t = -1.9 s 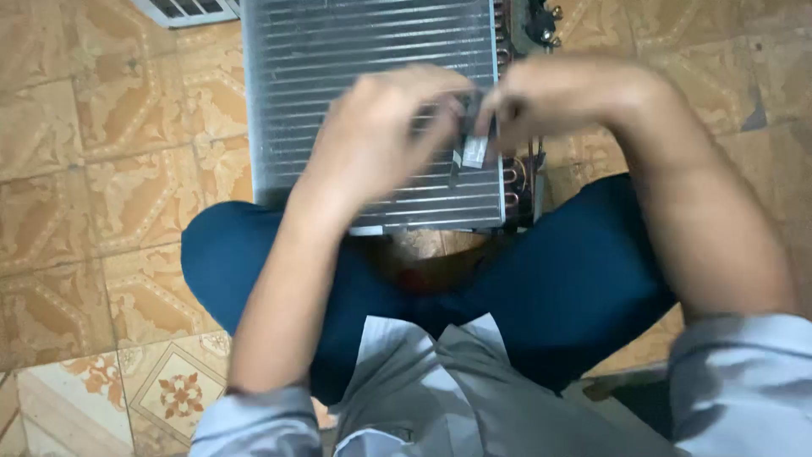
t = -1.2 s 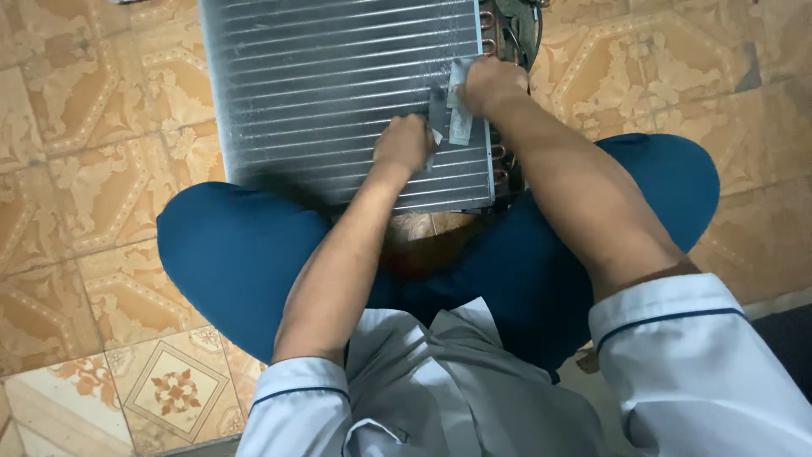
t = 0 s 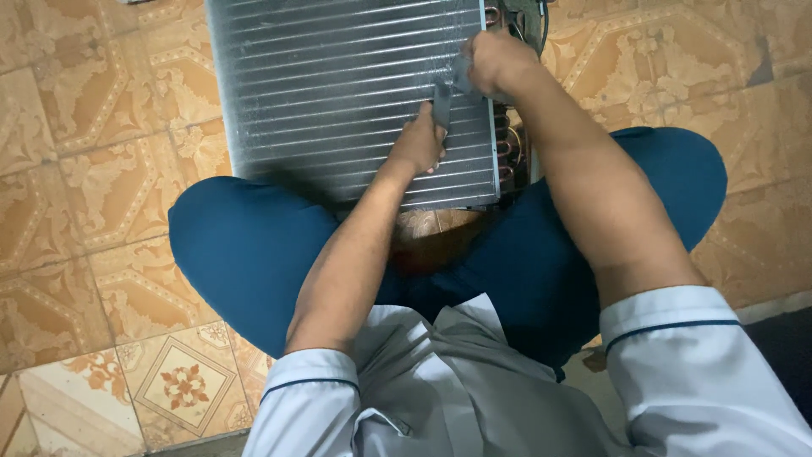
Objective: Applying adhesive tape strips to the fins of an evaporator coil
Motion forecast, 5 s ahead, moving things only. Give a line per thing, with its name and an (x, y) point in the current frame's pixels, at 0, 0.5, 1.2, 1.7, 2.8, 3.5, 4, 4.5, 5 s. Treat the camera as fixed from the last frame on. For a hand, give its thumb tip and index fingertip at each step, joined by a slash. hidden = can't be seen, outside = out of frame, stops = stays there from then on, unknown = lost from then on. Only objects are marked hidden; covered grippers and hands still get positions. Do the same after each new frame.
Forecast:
right hand: (483, 73)/(467, 59) (474, 74)/(463, 69) (480, 78)/(465, 66) (487, 82)/(472, 79) (461, 84)/(466, 78) (485, 85)/(478, 78) (479, 81)/(475, 74) (480, 85)/(476, 80) (476, 80)/(474, 82)

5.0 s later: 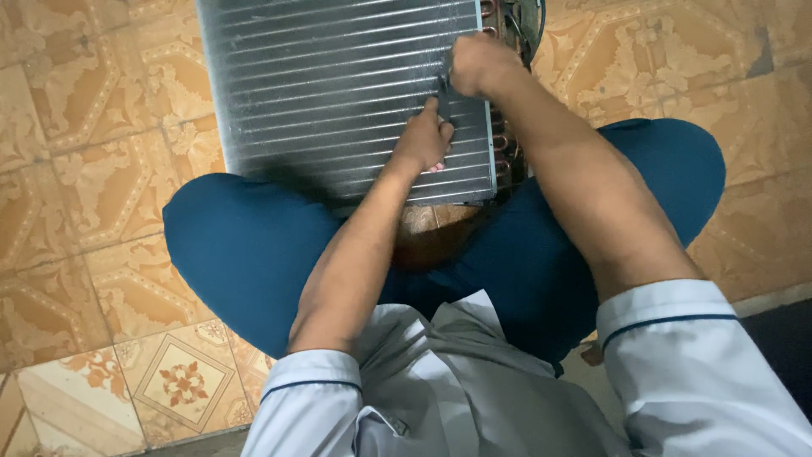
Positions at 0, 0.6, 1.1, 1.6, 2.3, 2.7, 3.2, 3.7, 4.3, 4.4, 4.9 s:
right hand: (473, 74)/(471, 77) (479, 70)/(480, 66) (475, 68)/(476, 67) (482, 72)/(484, 69) (469, 76)/(468, 70) (475, 72)/(469, 66) (474, 72)/(476, 80) (473, 88)/(468, 83) (481, 80)/(471, 69) (473, 78)/(469, 73) (482, 89)/(469, 79)

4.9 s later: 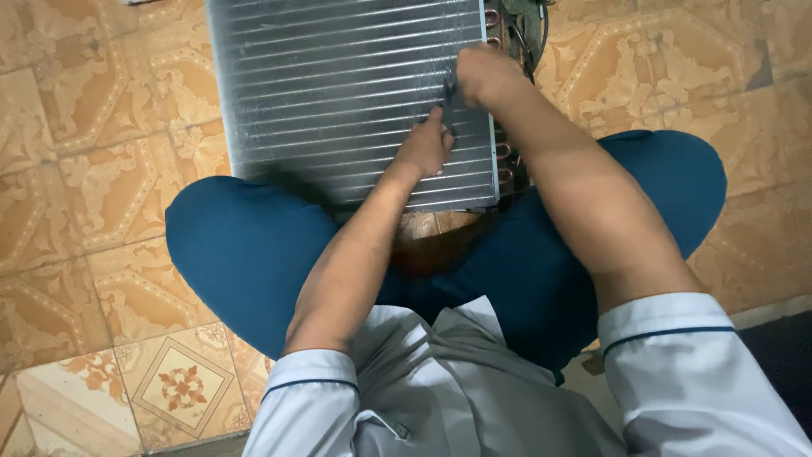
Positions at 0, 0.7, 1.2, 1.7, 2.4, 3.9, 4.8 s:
wide silver-gray strip: (453, 79) (457, 79) (463, 87) stops
left hand: (443, 137)/(445, 122) (445, 135)/(442, 119) (448, 141)/(433, 104) (454, 138)/(441, 114) (223, 27)/(55, 20) (108, 121)/(110, 88) (445, 143)/(444, 153)

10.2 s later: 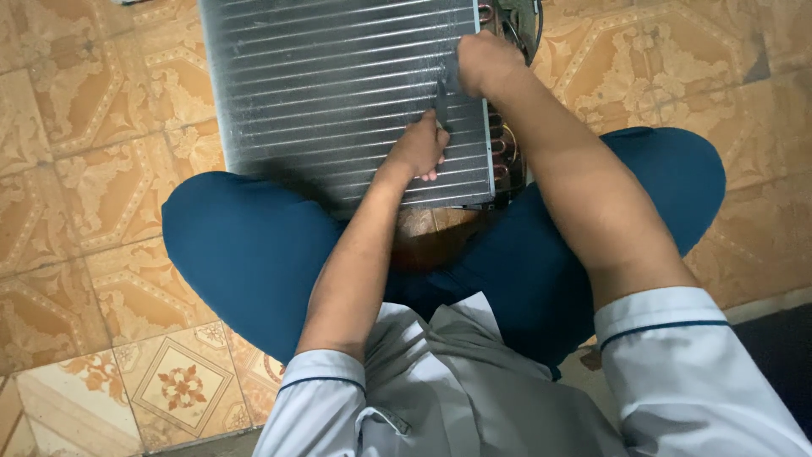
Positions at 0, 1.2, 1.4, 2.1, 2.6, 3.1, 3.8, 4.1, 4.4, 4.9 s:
right hand: (479, 84)/(475, 72) (477, 79)/(469, 67) (466, 84)/(458, 73) (479, 65)/(478, 64) (484, 84)/(474, 67) (481, 74)/(475, 63) (473, 77)/(473, 71) (478, 83)/(472, 71) stops

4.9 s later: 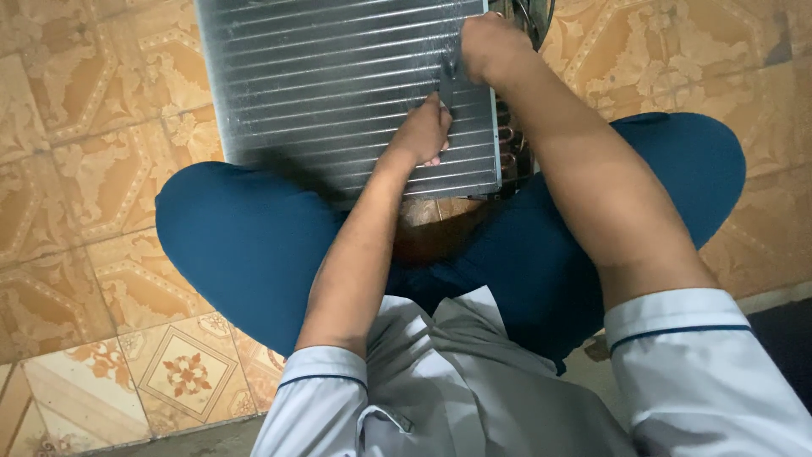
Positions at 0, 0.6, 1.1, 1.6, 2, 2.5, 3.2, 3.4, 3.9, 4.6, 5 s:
right hand: (489, 67)/(481, 53) (485, 65)/(479, 54) (491, 70)/(480, 61) (487, 71)/(479, 56) (490, 69)/(482, 53) (487, 67)/(478, 54) (469, 65)/(466, 47) (471, 63)/(466, 57) (482, 63)/(476, 46) (486, 73)/(478, 60) (483, 43)/(478, 29)

